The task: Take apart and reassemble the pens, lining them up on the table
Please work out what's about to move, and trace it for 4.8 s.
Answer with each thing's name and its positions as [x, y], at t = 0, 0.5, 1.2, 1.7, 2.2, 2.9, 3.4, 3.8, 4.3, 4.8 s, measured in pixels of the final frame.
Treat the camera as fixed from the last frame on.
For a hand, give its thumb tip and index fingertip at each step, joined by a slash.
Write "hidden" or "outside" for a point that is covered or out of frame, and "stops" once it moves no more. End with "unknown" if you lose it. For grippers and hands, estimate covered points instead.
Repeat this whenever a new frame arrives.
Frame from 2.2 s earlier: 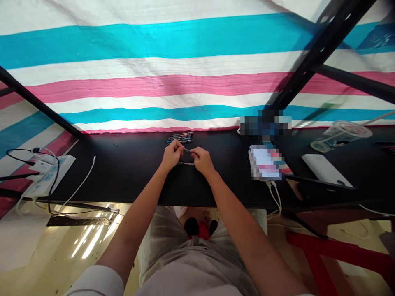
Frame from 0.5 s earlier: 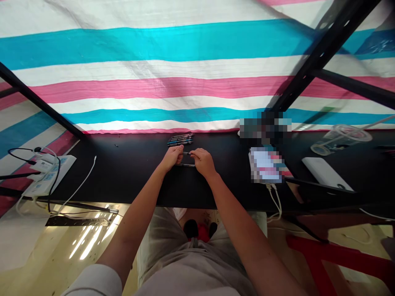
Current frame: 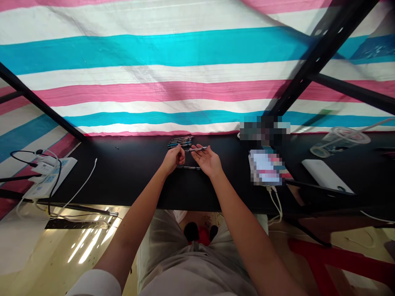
slim gel pen with dark grip: [199, 149] [201, 150] [202, 150] [202, 151] [202, 150] [183, 151] [181, 147] hidden hidden hidden
slim gel pen with dark grip: [188, 168] [188, 168] [188, 168] [188, 168] [188, 168] [188, 168] [186, 165] [184, 156] [186, 154] [189, 151]
left hand: [181, 142]/[183, 155] [176, 139]/[187, 149] [172, 139]/[187, 149] [172, 140]/[188, 148] [172, 139]/[187, 149] [174, 152]/[177, 151] [173, 145]/[174, 145] [163, 134]/[175, 149] [177, 135]/[176, 145] [187, 147]/[184, 146]
right hand: [207, 145]/[201, 146] [213, 145]/[205, 148] [212, 149]/[203, 144] [213, 149]/[205, 145] [213, 149]/[204, 143] [204, 151]/[204, 147] [191, 163]/[189, 163] [186, 159]/[185, 164] [189, 158]/[189, 160] [193, 158]/[192, 156]

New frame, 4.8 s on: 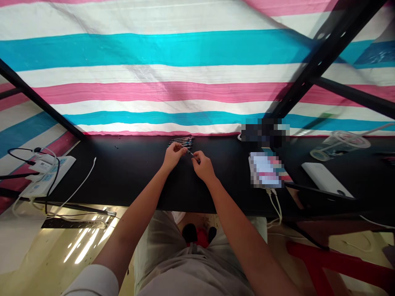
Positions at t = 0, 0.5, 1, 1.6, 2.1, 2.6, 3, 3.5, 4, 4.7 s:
left hand: [187, 148]/[185, 147] [190, 150]/[187, 150] [189, 148]/[182, 151] [177, 141]/[173, 146] [186, 146]/[181, 149] [179, 141]/[177, 144] [177, 141]/[176, 145] [188, 147]/[185, 149] [190, 151]/[188, 146] [189, 154]/[188, 153]

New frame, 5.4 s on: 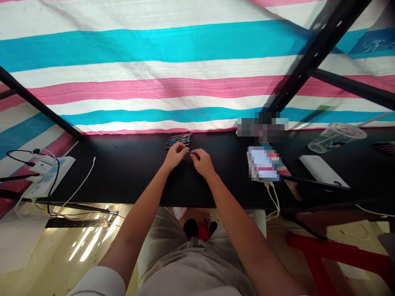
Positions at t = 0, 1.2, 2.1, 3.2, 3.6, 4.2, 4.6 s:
slim gel pen with dark grip: [188, 152] [191, 144] [190, 146] [190, 147] [184, 150] [180, 148] [178, 147]
left hand: [188, 149]/[186, 150] [167, 136]/[184, 144] [168, 136]/[184, 145] [182, 143]/[183, 147] [176, 150]/[178, 150] [172, 148]/[171, 148] [178, 153]/[176, 159]
right hand: [192, 155]/[190, 155] [206, 143]/[200, 137] [206, 144]/[201, 137] [204, 143]/[200, 139] [193, 150]/[193, 148] [197, 150]/[193, 149] [198, 155]/[197, 155]

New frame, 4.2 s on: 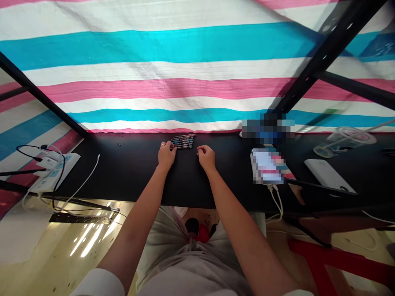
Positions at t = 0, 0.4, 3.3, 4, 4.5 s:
left hand: [175, 148]/[174, 148] [181, 153]/[179, 158] [175, 154]/[179, 151] [176, 150]/[181, 149] [185, 147]/[185, 146]
right hand: [200, 150]/[196, 150] [201, 155]/[200, 155] [234, 158]/[230, 157] [203, 152]/[204, 150] [200, 145]/[198, 146]

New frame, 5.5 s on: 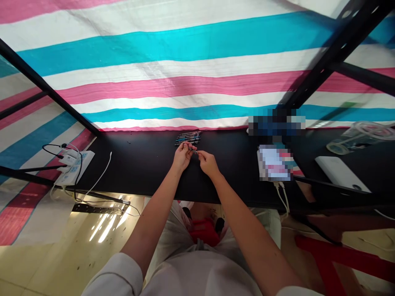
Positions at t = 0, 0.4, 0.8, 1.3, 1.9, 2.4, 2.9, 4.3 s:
left hand: [188, 142]/[189, 144] [195, 141]/[197, 145] [185, 135]/[183, 147] [192, 142]/[190, 140] [192, 144]/[191, 149] [197, 149]/[194, 148] [194, 148]/[192, 147] [195, 149]/[189, 154]
right hand: [198, 155]/[194, 154] [203, 157]/[204, 161] [198, 156]/[202, 162] [200, 153]/[198, 153] [206, 150]/[205, 148] [210, 144]/[209, 145] [211, 144]/[208, 146] [204, 157]/[202, 158]

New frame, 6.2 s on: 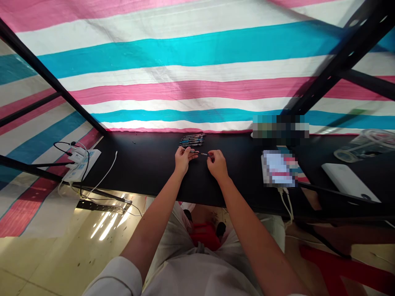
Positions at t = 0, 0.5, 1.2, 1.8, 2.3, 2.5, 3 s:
left hand: [190, 146]/[186, 151] [196, 148]/[190, 154] [187, 144]/[187, 148] [189, 145]/[189, 149] [196, 149]/[193, 150] [198, 150]/[194, 151] [199, 152]/[196, 152]

